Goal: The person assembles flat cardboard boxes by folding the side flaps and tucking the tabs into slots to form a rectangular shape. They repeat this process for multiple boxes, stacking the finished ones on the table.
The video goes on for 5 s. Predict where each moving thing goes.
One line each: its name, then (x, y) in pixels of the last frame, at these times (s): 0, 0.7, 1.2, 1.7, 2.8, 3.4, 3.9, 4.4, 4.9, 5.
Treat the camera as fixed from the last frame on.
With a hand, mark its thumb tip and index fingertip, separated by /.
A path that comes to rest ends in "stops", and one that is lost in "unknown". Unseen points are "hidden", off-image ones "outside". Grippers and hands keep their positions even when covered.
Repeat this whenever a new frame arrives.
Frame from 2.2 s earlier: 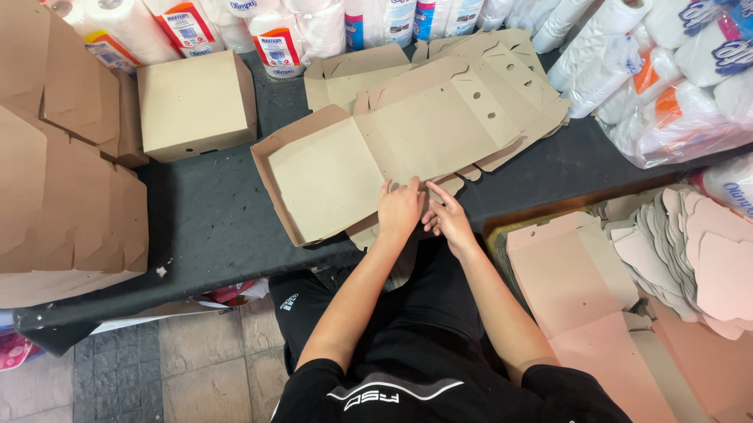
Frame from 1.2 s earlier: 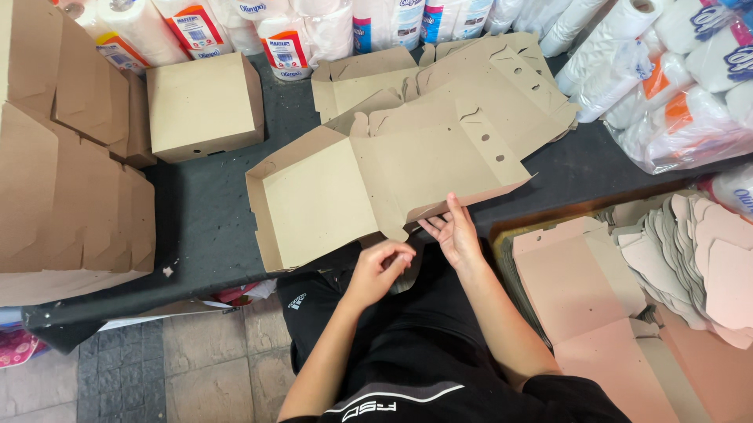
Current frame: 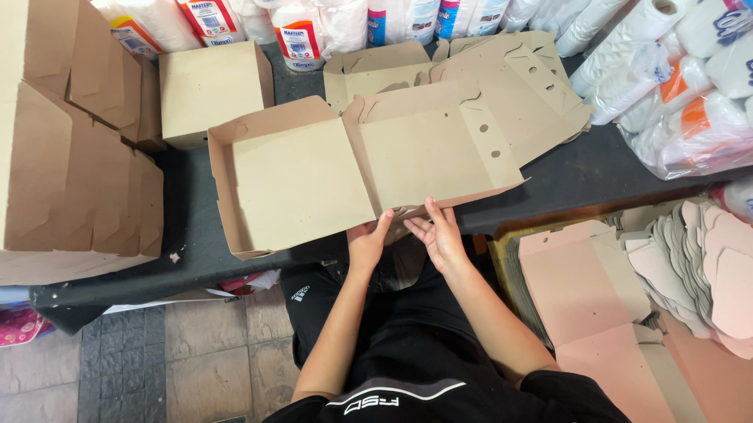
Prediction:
brown cardboard clamshell box: (360, 165) (358, 167) (339, 173) (339, 176) (328, 175) (327, 174) (320, 172) (331, 168) (366, 183) (361, 180)
left hand: (400, 212)/(373, 200) (393, 212)/(368, 198) (346, 212)/(324, 204) (347, 229)/(334, 217) (351, 232)/(336, 221) (354, 235)/(336, 220) (359, 246)/(345, 248) (339, 234)/(326, 219) (319, 225)/(320, 212) (311, 217)/(315, 206)
right hand: (429, 198)/(433, 196) (418, 202)/(426, 198) (446, 203)/(453, 190) (471, 193)/(472, 172) (465, 195)/(463, 190) (474, 191)/(473, 187) (479, 195)/(482, 190) (477, 189)/(474, 183) (506, 153)/(507, 136) (492, 163)/(498, 153)

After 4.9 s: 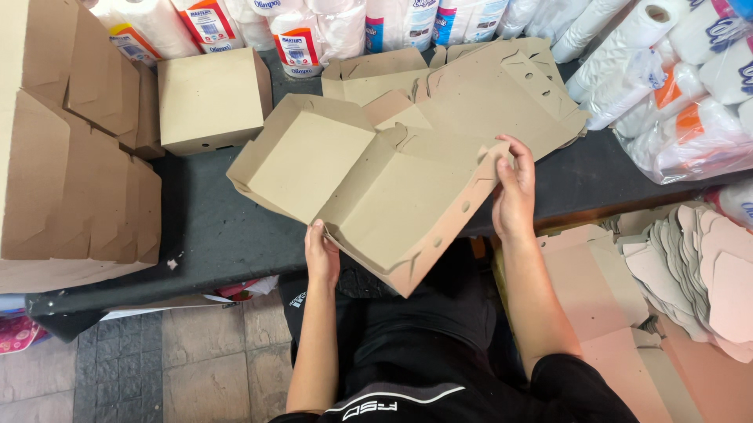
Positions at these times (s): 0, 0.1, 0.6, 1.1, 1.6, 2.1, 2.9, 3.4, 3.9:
brown cardboard clamshell box: (365, 186) (360, 183) (342, 193) (326, 196) (327, 193) (334, 195) (337, 197) stops
left hand: (317, 228)/(318, 216) (310, 220)/(314, 209) (282, 231)/(289, 220) (308, 263)/(248, 249) (321, 266)/(276, 249) (317, 264)/(275, 246) (319, 265)/(281, 243) (316, 259)/(278, 235) (314, 262)/(279, 233)
right hand: (505, 156)/(506, 139) (491, 166)/(496, 156) (456, 184)/(462, 172) (450, 179)/(455, 182) (450, 177)/(454, 181) (429, 188)/(427, 175) (410, 201)/(405, 201) (405, 228)/(407, 187) (406, 236)/(408, 197)

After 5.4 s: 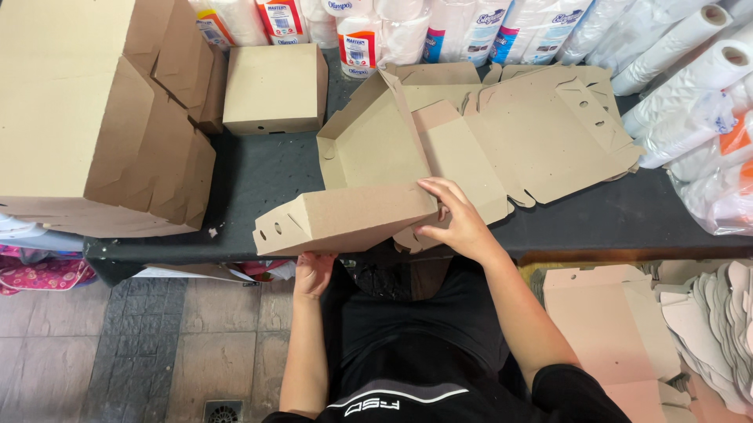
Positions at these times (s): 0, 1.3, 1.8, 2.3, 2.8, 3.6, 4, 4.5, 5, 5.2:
brown cardboard clamshell box: (367, 182) (432, 187) (432, 190) (432, 195) (435, 195) (436, 189) (436, 188) (450, 198) (467, 178) (458, 176)
left hand: (304, 248)/(312, 236) (385, 251)/(389, 243) (431, 235)/(431, 209) (426, 229)/(418, 193) (425, 228)/(411, 191) (422, 240)/(420, 188) (421, 240)/(423, 189) (444, 251)/(446, 220) (453, 244)/(460, 228) (405, 229)/(389, 209)
right hand: (418, 232)/(419, 182) (442, 225)/(449, 180) (434, 236)/(435, 187) (457, 211)/(456, 196) (449, 206)/(452, 195) (422, 239)/(422, 202) (423, 238)/(423, 203) (470, 206)/(499, 182) (504, 212)/(529, 185) (510, 216)/(528, 189)

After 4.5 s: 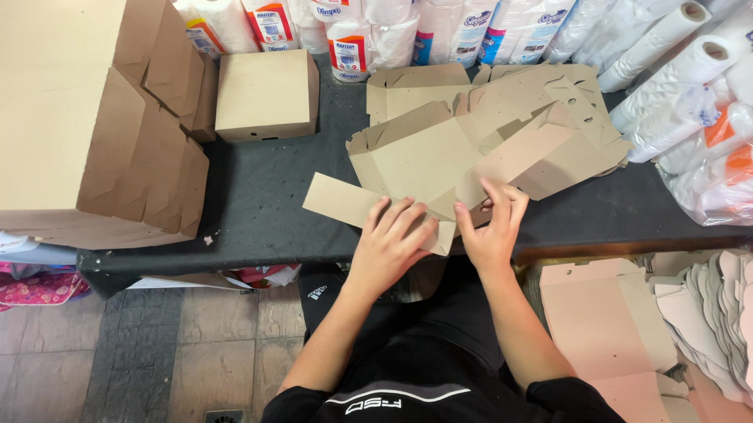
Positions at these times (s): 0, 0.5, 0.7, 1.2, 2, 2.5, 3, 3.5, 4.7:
brown cardboard clamshell box: (438, 197) (454, 177) (446, 175) (417, 195) (417, 196) (427, 186) (426, 194) (403, 196) (303, 203)
left hand: (435, 251)/(435, 219) (442, 243)/(449, 227) (395, 230)/(377, 211) (389, 217)/(364, 181) (386, 200)/(359, 169) (384, 199)/(353, 169) (377, 206)/(337, 174) (334, 215)/(320, 192) (293, 259)/(298, 248)
right hand: (458, 204)/(486, 180) (492, 209)/(515, 182) (498, 214)/(514, 186) (499, 236)/(489, 210) (498, 235)/(489, 212) (473, 238)/(503, 206) (502, 224)/(499, 208) (458, 235)/(474, 208) (373, 213)/(389, 168)

